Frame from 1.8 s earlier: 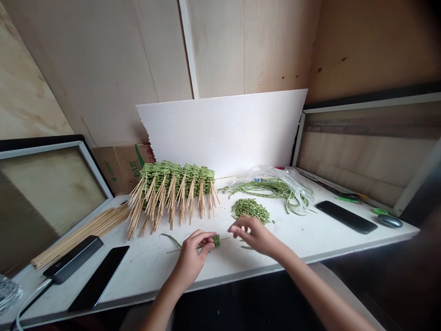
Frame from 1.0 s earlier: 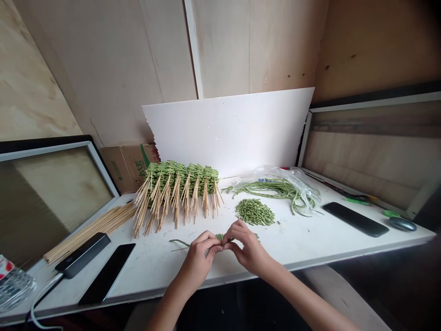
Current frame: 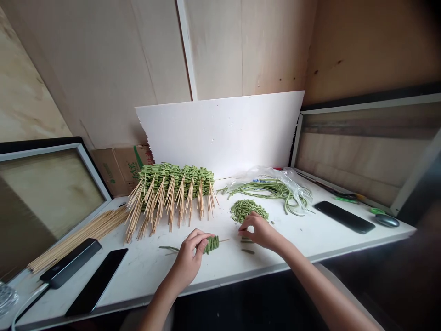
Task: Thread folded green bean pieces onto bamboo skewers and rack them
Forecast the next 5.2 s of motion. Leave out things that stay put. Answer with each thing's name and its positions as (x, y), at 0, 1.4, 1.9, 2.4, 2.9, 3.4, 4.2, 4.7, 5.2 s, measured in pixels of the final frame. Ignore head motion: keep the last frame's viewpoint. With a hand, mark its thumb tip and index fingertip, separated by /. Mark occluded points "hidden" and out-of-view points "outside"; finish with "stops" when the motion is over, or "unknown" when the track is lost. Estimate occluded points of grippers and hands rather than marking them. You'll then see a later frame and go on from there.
long green bean: (174, 249) (174, 262) (188, 250) (189, 249) (199, 249) (209, 245) (199, 255) (197, 248) (198, 252)
left hand: (208, 239)/(216, 236) (210, 244)/(216, 250) (204, 242)/(208, 250) (207, 239)/(211, 241) (214, 245)/(215, 234) (212, 244)/(219, 243) (210, 252)/(218, 262) (210, 241)/(216, 242) (212, 246)/(214, 234)
right hand: (239, 233)/(240, 234) (217, 246)/(215, 249) (221, 239)/(222, 244) (236, 232)/(241, 235) (218, 245)/(217, 243) (217, 247)/(213, 243) (226, 250)/(226, 254) (239, 233)/(240, 235) (232, 231)/(230, 236)

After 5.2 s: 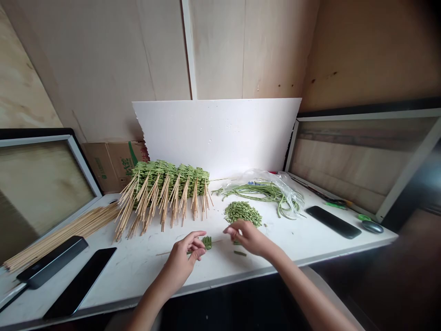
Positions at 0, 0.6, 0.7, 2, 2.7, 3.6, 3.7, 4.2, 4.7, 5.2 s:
long green bean: (190, 252) (197, 244) (199, 245) (193, 273) (192, 250) (191, 250) (192, 249) (200, 253) (211, 246) (211, 253)
left hand: (205, 247)/(208, 235) (202, 244)/(206, 244) (203, 246)/(209, 247) (210, 247)/(206, 232) (208, 245)/(209, 243) (208, 243)/(209, 249) (209, 244)/(210, 249) (215, 253)/(212, 236) (211, 249)/(213, 246) (211, 251)/(213, 259)
right hand: (226, 232)/(224, 236) (212, 244)/(209, 239) (211, 247)/(208, 245) (216, 250)/(210, 236) (213, 244)/(211, 243) (233, 235)/(237, 236) (233, 234)/(237, 236) (215, 252)/(213, 251) (218, 250)/(217, 242) (216, 248)/(213, 257)

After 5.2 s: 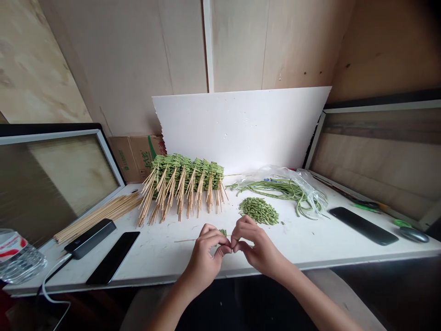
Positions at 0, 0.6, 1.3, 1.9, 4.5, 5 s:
long green bean: (229, 246) (232, 251) (228, 254) (222, 235) hidden hidden
left hand: (229, 244)/(232, 251) (232, 246)/(233, 258) (235, 246)/(235, 261) (224, 230)/(225, 239) unknown
right hand: (234, 241)/(232, 250) (231, 248)/(234, 251) (233, 234)/(234, 240) (228, 236)/(226, 235) (237, 223)/(236, 224) (244, 214)/(240, 214)

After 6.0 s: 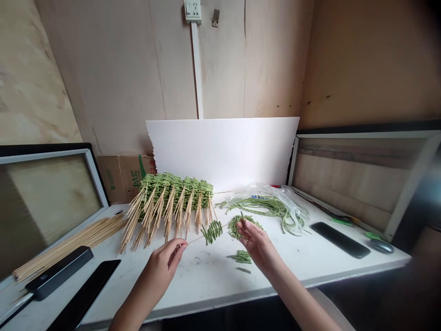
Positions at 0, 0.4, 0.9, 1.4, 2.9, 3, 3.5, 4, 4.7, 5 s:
bamboo skewer with green bean pieces: (211, 233) (217, 235) (216, 238) (216, 238) (220, 240) (221, 239) (210, 230) (212, 234) stops
short green bean piece: (243, 218) (243, 222) (242, 224) (241, 224) (232, 231) (232, 233) (220, 224) (221, 229) stops
left hand: (185, 247)/(187, 249) (191, 253)/(192, 257) (190, 253)/(191, 257) (189, 253)/(191, 257) (192, 255)/(197, 259) (193, 255)/(197, 259) (185, 248)/(187, 250) (186, 249)/(189, 252) stops
right hand: (247, 223)/(241, 221) (245, 224)/(240, 224) (244, 226)/(240, 225) (244, 225)/(240, 223) (236, 232)/(234, 237) (234, 234)/(234, 243) (243, 248)/(242, 248) (247, 258)/(242, 259) stops

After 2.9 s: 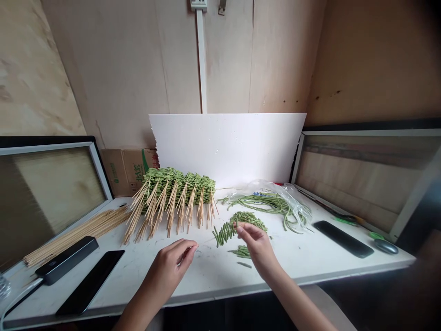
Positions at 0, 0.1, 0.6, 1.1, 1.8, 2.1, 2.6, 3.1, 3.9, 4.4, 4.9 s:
bamboo skewer with green bean pieces: (222, 234) (223, 234) (212, 224) (214, 229) (215, 230) (215, 230) (214, 230) (214, 228) (220, 232) stops
short green bean piece: (234, 226) (234, 228) (222, 219) (223, 224) (225, 224) (225, 225) (224, 225) (224, 221) hidden hidden hidden
short green bean piece: hidden hidden hidden (241, 249) (242, 249) (243, 248) (243, 244) (240, 228) (243, 224) (240, 227) (243, 223)
left hand: (194, 249)/(198, 252) (195, 248)/(199, 252) (187, 242)/(189, 244) (188, 243)/(191, 246) (190, 244)/(190, 247) (190, 245)/(190, 248) (189, 244)/(189, 247) (190, 243)/(190, 247) (194, 247)/(195, 252) stops
right hand: (238, 227)/(236, 233) (236, 230)/(236, 239) (244, 243)/(243, 243) (248, 253)/(243, 254) (246, 257)/(245, 258) (248, 256)/(245, 256) (243, 242)/(242, 246) (246, 224)/(242, 224) (246, 225)/(244, 220) (243, 226)/(244, 222) (246, 221)/(243, 222)

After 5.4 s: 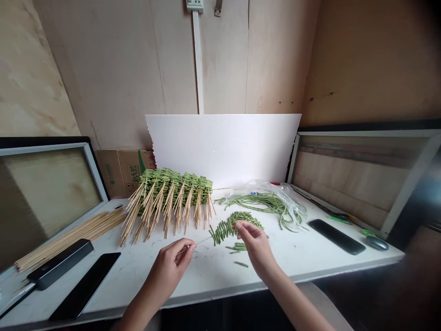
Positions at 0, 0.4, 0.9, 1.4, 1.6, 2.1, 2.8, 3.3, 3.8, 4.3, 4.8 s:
bamboo skewer with green bean pieces: (220, 233) (214, 225) (215, 226) (214, 227) (215, 229) (219, 232) (220, 233) (219, 232) (214, 226) (214, 226) (217, 228)
short green bean piece: (235, 227) (225, 219) (226, 222) (225, 222) hidden hidden hidden hidden hidden hidden hidden
short green bean piece: hidden (241, 244) (242, 245) (240, 227) (241, 222) (241, 222) (238, 224) (232, 230) (226, 221) (226, 221) hidden
short green bean piece: hidden hidden hidden hidden hidden hidden hidden hidden (239, 243) (240, 229) (241, 223)
right hand: (236, 226)/(235, 228) (238, 226)/(234, 225) (240, 246)/(242, 247) (239, 228)/(239, 227) (244, 220)/(240, 221) (243, 221)/(240, 220) (240, 223)/(237, 223) (234, 228)/(232, 227) (239, 241)/(241, 246) (237, 231)/(236, 229) (245, 222)/(241, 222)

